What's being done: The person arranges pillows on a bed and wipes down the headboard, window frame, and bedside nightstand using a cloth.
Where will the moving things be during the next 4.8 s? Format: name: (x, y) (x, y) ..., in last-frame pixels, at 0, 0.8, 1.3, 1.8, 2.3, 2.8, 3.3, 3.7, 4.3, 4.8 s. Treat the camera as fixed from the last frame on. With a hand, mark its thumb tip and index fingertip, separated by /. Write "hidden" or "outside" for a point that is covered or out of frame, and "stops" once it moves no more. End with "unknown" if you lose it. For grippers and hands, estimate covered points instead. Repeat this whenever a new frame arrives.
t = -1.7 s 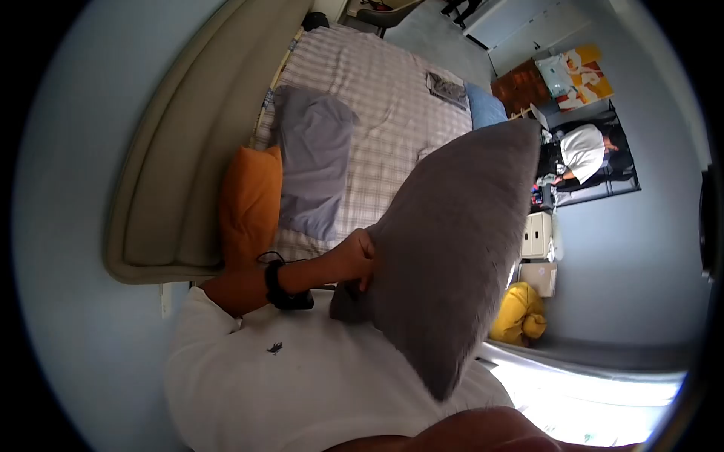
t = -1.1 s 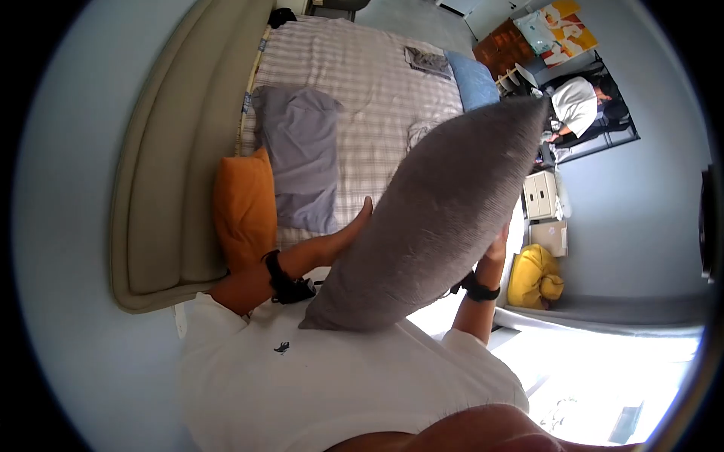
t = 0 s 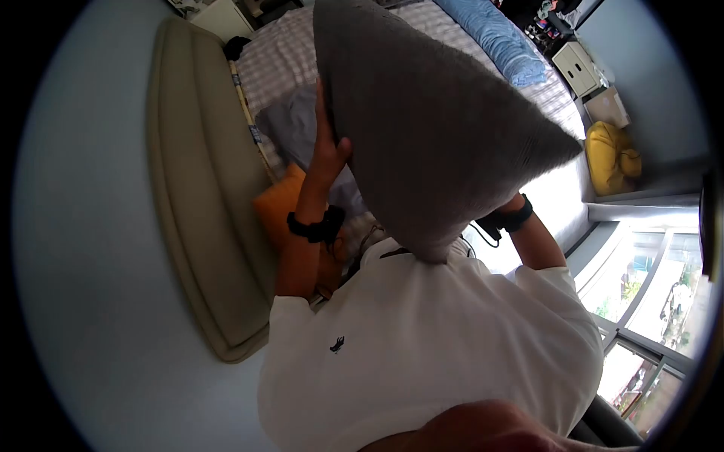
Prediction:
dark gray cushion: (432, 130) (367, 137) (376, 189) (381, 188) (386, 182) (305, 131) (247, 145) (244, 154) (250, 153) (250, 153)
orange cushion: (288, 212) (288, 212) (288, 212) (288, 212) (299, 227) (289, 228) (296, 241) (268, 263) (295, 282) (295, 282)
left hand: (338, 136)/(315, 87) (363, 118)/(339, 131) (395, 205)/(391, 208) (376, 208)/(371, 211) (314, 254)/(291, 257) (297, 257)/(286, 256) (295, 264)/(287, 271) (260, 287)/(262, 281) (243, 352)/(223, 352) (324, 338)/(313, 339)
right hand: (481, 168)/(468, 110) (385, 144)/(382, 124) (410, 190)/(393, 169) (407, 196)/(416, 172) (420, 171)/(419, 165) (298, 116)/(315, 112) (248, 157)/(257, 144) (249, 182)/(258, 172) (179, 356)/(159, 355) (338, 413)/outside

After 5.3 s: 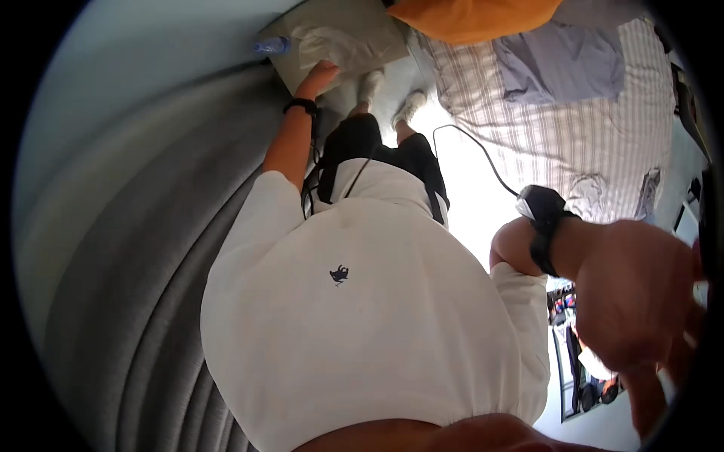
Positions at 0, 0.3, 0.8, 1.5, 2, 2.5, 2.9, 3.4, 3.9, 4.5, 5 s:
beige cleaning cloth: (334, 50) (334, 50) (335, 19) outside hidden hidden hidden hidden hidden hidden hidden
left hand: (343, 69)/(339, 69) (348, 73)/(343, 67) (344, 63)/(342, 48) (343, 36)/(345, 40) (242, 8)/outside (158, 37)/(181, 53) (158, 10)/(175, 20) outside unknown
right hand: (652, 286)/(670, 306) (386, 44)/(373, 26) (381, 86)/(382, 79) (376, 76)/(386, 36) (393, 42)/outside outside outside outside unknown

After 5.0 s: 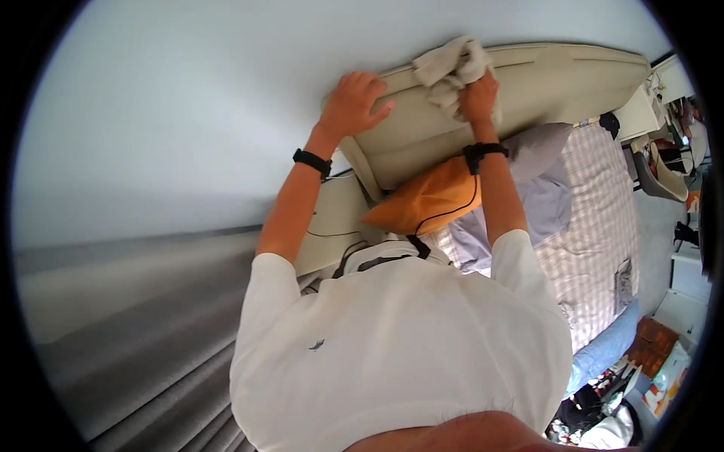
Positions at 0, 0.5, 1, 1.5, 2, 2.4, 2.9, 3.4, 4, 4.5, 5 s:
beige cleaning cloth: (455, 73) (551, 57) (535, 61) (474, 97) (559, 73) (554, 66) (475, 89) (500, 79) (406, 145) (544, 76) (411, 103)
left hand: (386, 103)/(378, 89) (391, 117)/(401, 79) (387, 116)/(401, 86) (389, 113)/(401, 87) (384, 101)/(400, 89) (381, 101)/(396, 90) (384, 97)/(398, 86) (346, 128)/(352, 109) (347, 139)/(343, 108) (350, 129)/(349, 109) (356, 140)/(356, 116)
right hand: (462, 85)/(465, 67) (546, 64)/(552, 58) (530, 64)/(535, 65) (464, 99)/(476, 98) (556, 70)/(561, 67) (550, 68)/(552, 69) (442, 86)/(452, 91) (496, 77)/(503, 83) (409, 134)/(413, 133) (536, 67)/(546, 65) (408, 119)/(411, 96)

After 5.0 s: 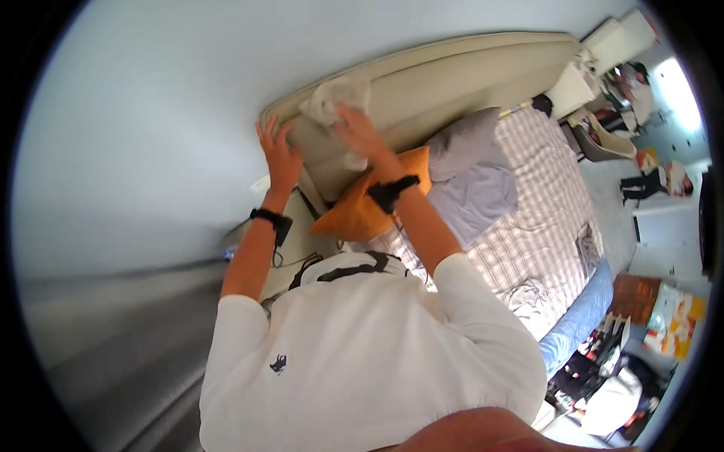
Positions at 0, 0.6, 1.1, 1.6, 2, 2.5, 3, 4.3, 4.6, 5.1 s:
beige cleaning cloth: (339, 107) (352, 273) (336, 337) (350, 432) (320, 440) (283, 448) (224, 366) (233, 302) (250, 363) (233, 370)
gray curtain: (124, 356) (124, 356) (124, 356) (124, 356) (175, 430) (105, 289) (169, 114) (234, 138) (198, 135) (155, 201)
left hand: (293, 149)/(290, 126) (332, 284)/(346, 279) (332, 319)/(340, 319) (326, 425)/(340, 425) (316, 440)/(324, 445) (268, 437)/(279, 451) (230, 345)/(217, 351) (245, 284)/(231, 295) (253, 341)/(246, 361) (232, 345)/(231, 365)
right hand: (338, 122)/(339, 101) (341, 286)/(359, 270) (330, 355)/(335, 363) (331, 439)/(329, 437) (292, 451)/outside (240, 411)/(222, 418) (208, 307)/(196, 308) outside (165, 51)/(152, 74) (116, 265)/(125, 280)

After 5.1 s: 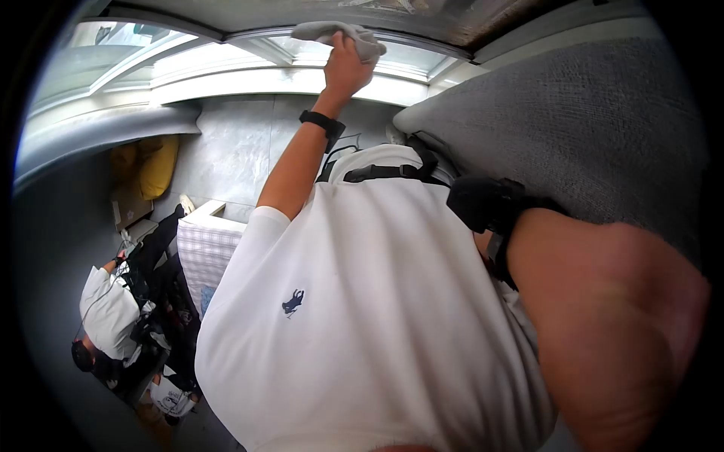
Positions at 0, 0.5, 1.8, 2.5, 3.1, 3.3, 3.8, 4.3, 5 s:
beige cleaning cloth: (342, 40) hidden (289, 51) (274, 69) (236, 104) (212, 62) outside outside (104, 49)
gray curtain: (571, 130) (497, 98) (454, 106) (417, 178) (269, 68) stops
left hand: (371, 58)/(349, 40) (297, 47)/(279, 35) (292, 49)/(270, 39) (268, 72)/(253, 58) (235, 117)/(247, 98) (173, 161)/(180, 132) (108, 244)/(122, 216) (117, 203)/(137, 182) (72, 233)/(85, 219)
right hand: (584, 230)/(566, 202) (635, 332)/(639, 287) outside outside (247, 121)/(233, 92) (227, 72)/(201, 57) (163, 14)/outside outside (113, 51)/(92, 44)

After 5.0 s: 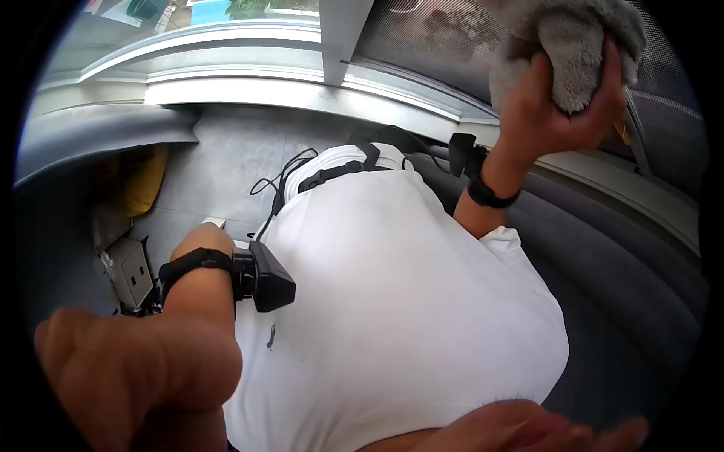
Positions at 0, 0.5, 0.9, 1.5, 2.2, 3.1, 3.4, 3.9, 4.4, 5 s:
beige cleaning cloth: (566, 47) outside (618, 118) (575, 73) (349, 43) (208, 45) (268, 31) (230, 37) (149, 51) (155, 59)
left hand: (396, 406)/(452, 353) outside/(433, 428) (378, 430)/(442, 380) (450, 344)/(486, 310) (351, 82)/(349, 69) (215, 58)/(205, 50) (263, 45)/(266, 23) (227, 54)/(220, 33) (172, 70)/(154, 61) (169, 90)/(163, 69)

